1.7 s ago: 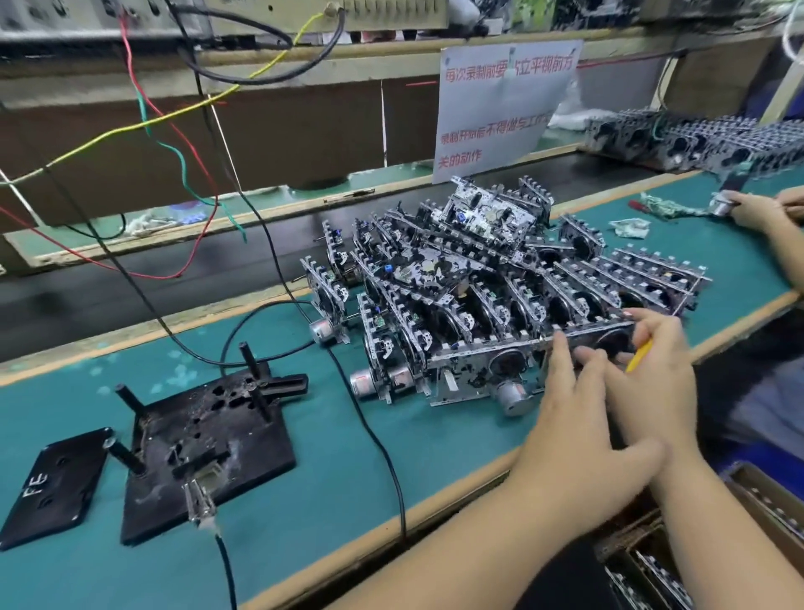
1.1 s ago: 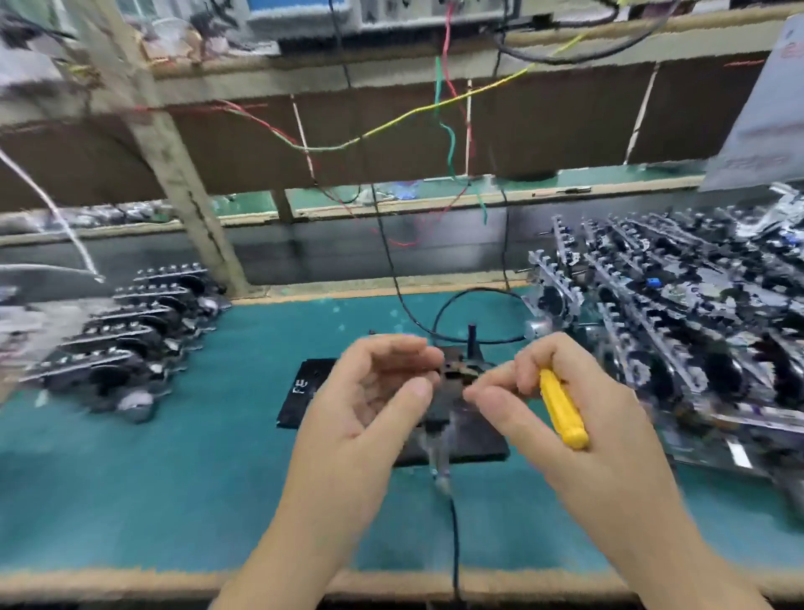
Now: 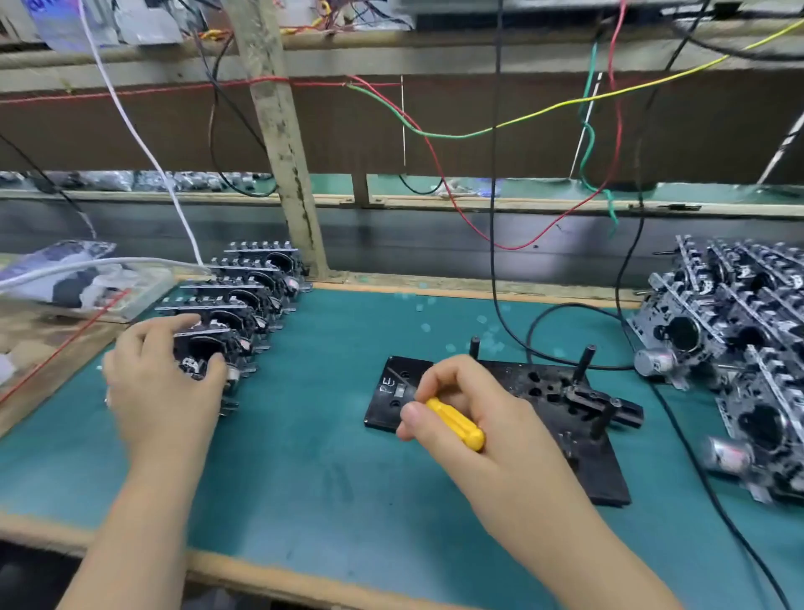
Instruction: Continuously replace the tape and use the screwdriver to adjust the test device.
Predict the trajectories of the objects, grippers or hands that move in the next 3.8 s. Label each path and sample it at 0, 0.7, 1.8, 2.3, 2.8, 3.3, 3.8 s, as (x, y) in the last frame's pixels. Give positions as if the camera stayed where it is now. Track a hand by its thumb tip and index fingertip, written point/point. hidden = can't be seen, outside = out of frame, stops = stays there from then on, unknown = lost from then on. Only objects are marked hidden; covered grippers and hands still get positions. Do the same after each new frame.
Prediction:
yellow-handled screwdriver: (450, 420) (507, 394) (567, 340) (626, 344) (636, 343) (639, 350) (638, 354)
black cassette tape marked FE: (396, 394) (396, 394) (396, 394) (396, 394) (520, 312) (553, 351) (545, 350)
metal cassette deck mechanism: (195, 358) (396, 412) (543, 373) (558, 376) (569, 383) (578, 394) (569, 396)
left hand: (218, 357)/(196, 321) (421, 390)/(403, 343) (490, 414)/(493, 291) (494, 411)/(461, 312) (498, 350)/(510, 313) (537, 406)/(547, 360) (529, 426)/(536, 363)
right hand: (405, 404)/(423, 401) (434, 412)/(474, 401) (546, 424)/(556, 343) (599, 425)/(621, 354) (598, 426)/(623, 351) (574, 347)/(618, 344) (574, 349)/(622, 348)

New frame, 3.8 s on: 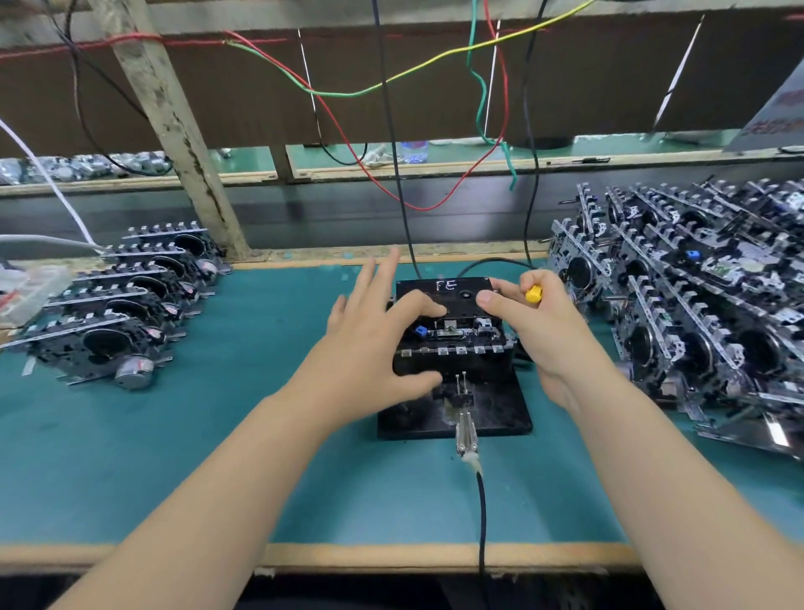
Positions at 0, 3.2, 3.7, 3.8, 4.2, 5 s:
yellow-handled screwdriver: (534, 294) hidden hidden hidden (533, 313) (551, 345)
metal test connector with black cable: (466, 435) (458, 372) (458, 372) (458, 372) (460, 377) (464, 437)
left hand: (439, 373)/(442, 313) (485, 390)/(454, 315) (485, 387)/(450, 318) (486, 387)/(450, 319) (451, 382)/(445, 312) (463, 318)/(449, 261)

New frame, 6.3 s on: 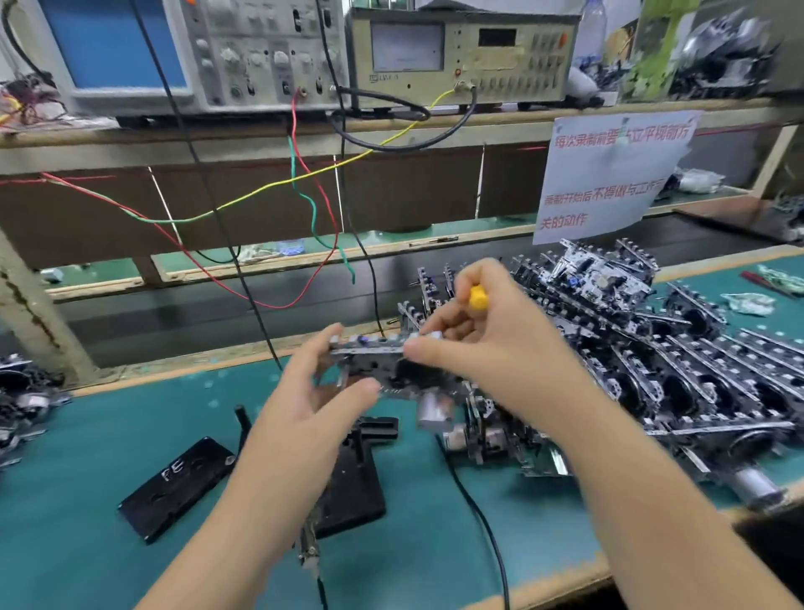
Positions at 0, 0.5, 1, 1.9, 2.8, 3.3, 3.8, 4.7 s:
yellow-handled screwdriver: (477, 298) (603, 317) (636, 323) outside (714, 263) (512, 280) (162, 444) (269, 380)
metal cassette deck mechanism: (396, 365) (546, 326) (584, 327) (742, 241) (644, 274) hidden hidden hidden
metal cassette deck mechanism: outside outside outside outside outside outside outside (280, 389)
left hand: (380, 378)/(352, 321) (533, 368)/(532, 337) (569, 349)/(589, 315) (677, 341)/(657, 280) (627, 263)/(618, 262) (409, 293)/(450, 289) outside (227, 471)/(104, 363)
right hand: (403, 352)/(450, 307) (574, 355)/(583, 319) (592, 351)/(615, 322) (762, 214)/outside (672, 277)/(695, 265) (461, 276)/(485, 267) (110, 476)/(113, 459) (202, 467)/(267, 385)

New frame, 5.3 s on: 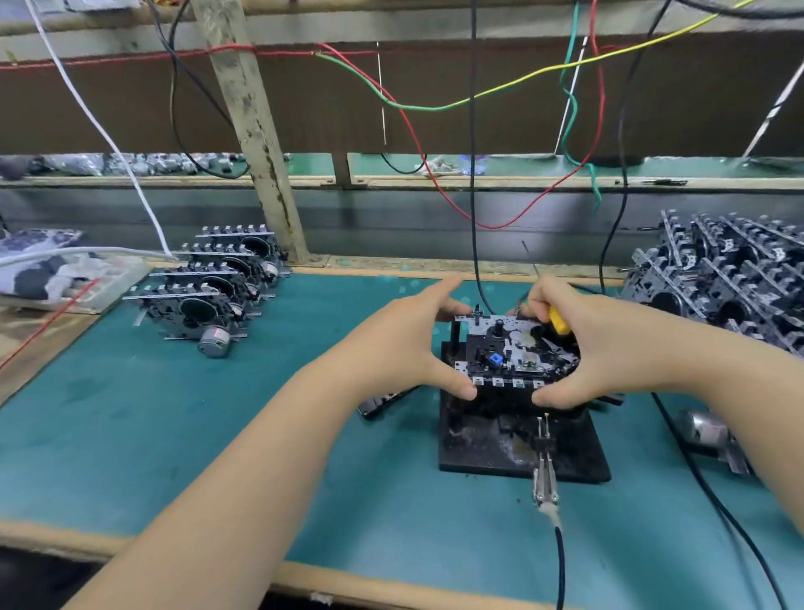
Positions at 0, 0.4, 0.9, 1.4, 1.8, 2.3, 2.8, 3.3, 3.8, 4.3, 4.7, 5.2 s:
yellow-handled screwdriver: (558, 319) (618, 318) (638, 322) (621, 332) (621, 339) (624, 341) (691, 298) (638, 359) (641, 364) (649, 373) (646, 372) (653, 371)
black cassette tape marked FE: (381, 402) (402, 371) (543, 328) (537, 330) (523, 330) (522, 327) (524, 326) (528, 323) (537, 325) stops
metal cassette deck mechanism: (513, 352) (516, 355) (521, 363) (517, 362) (514, 360) (517, 367) (519, 376) (519, 374) (505, 365) stops
metal test connector with black cable: (544, 482) (544, 482) (544, 482) (544, 482) (545, 480) (541, 414) (543, 415) (543, 414) (544, 410) stops
left hand: (474, 394)/(462, 271) (408, 414)/(398, 326) (515, 340)/(520, 328) (495, 380)/(521, 330) (528, 449)/(522, 347) (539, 418)/(529, 350) (539, 410)/(525, 341) (544, 411)/(526, 342) (543, 424)/(533, 352) (553, 429)/(535, 351) stops
right hand: (532, 409)/(541, 329) (583, 407)/(603, 328) (580, 383)/(617, 329) (561, 321)/(609, 322) (564, 321)/(608, 326) (563, 325)/(607, 331) (710, 258)/(642, 280) (596, 332)/(594, 338) (589, 367)/(630, 370) (583, 382)/(637, 379) (597, 371)/(634, 380) (605, 357)/(635, 378)

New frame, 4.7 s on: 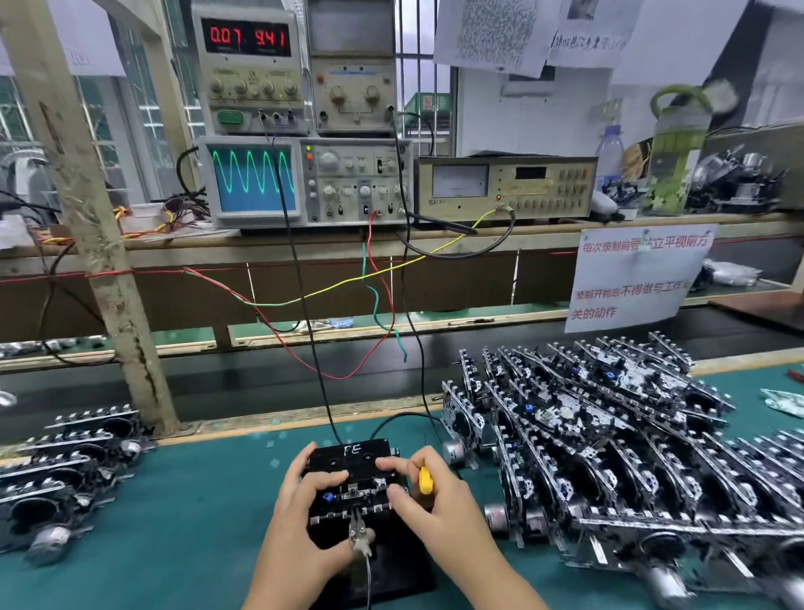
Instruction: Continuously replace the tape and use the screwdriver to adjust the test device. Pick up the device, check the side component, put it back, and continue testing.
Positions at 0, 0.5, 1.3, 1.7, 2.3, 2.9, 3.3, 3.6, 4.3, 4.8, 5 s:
yellow-handled screwdriver: (425, 479) (428, 478) (473, 470) (445, 441) (417, 463) (423, 455) (427, 453) stops
black cassette tape marked FE: (352, 462) (350, 460) (375, 463) hidden hidden (258, 482) hidden hidden hidden hidden hidden
metal cassette deck mechanism: (357, 497) (354, 496) (377, 495) (317, 460) (282, 501) (287, 495) (296, 509) (302, 513) stops
metal test connector with black cable: (359, 532) (359, 530) (364, 597) stops
left hand: (375, 547)/(355, 480) (374, 545)/(353, 477) (393, 530)/(385, 425) (318, 433)/(342, 417) (254, 457)/(310, 444) (298, 497)/(293, 433) (291, 485)/(318, 456) (295, 485)/(325, 463) (296, 482)/(324, 460) stops
right hand: (391, 487)/(421, 488) (399, 474)/(417, 486) (465, 457)/(459, 468) (445, 428)/(442, 441) (416, 450)/(420, 467) (414, 436)/(421, 460) (415, 439)/(423, 456) (431, 434)/(433, 449) (430, 445)/(426, 447) stops

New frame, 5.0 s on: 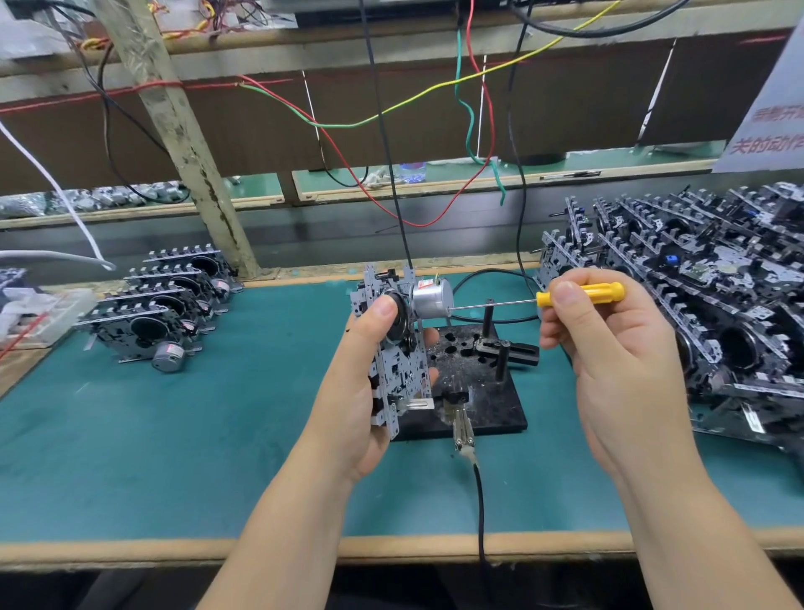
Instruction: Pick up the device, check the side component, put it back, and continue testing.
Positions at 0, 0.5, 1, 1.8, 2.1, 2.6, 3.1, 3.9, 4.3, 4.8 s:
yellow-handled screwdriver: (560, 297) (557, 299) (558, 298) (614, 287) (522, 293) (511, 282) (513, 290) (532, 305) stops
black cassette tape marked FE: hidden hidden hidden (475, 307) (469, 307) (473, 309) (441, 305) stops
metal cassette deck mechanism: (398, 348) (396, 351) (401, 348) (475, 339) (471, 337) (474, 341) (443, 339) (451, 338) stops
metal test connector with black cable: (462, 430) (462, 430) (462, 430) (462, 430) (462, 430) (462, 430) (462, 430) (458, 373) (456, 364) (458, 373)
left hand: (394, 306)/(416, 298) (394, 312)/(418, 302) (396, 310)/(428, 304) (484, 361)/(482, 271) (484, 359)/(477, 276) (490, 371)/(484, 275) (424, 368)/(427, 324) (460, 382)/(435, 292) (473, 369)/(449, 314) (468, 386)/(444, 314)
right hand: (558, 286)/(556, 286) (555, 290)/(553, 287) (564, 288)/(553, 288) (597, 286)/(595, 284) (488, 364)/(501, 305) (488, 365)/(493, 294) (472, 344)/(497, 303) (497, 350)/(510, 317) (491, 350)/(490, 318) (473, 361)/(499, 314)

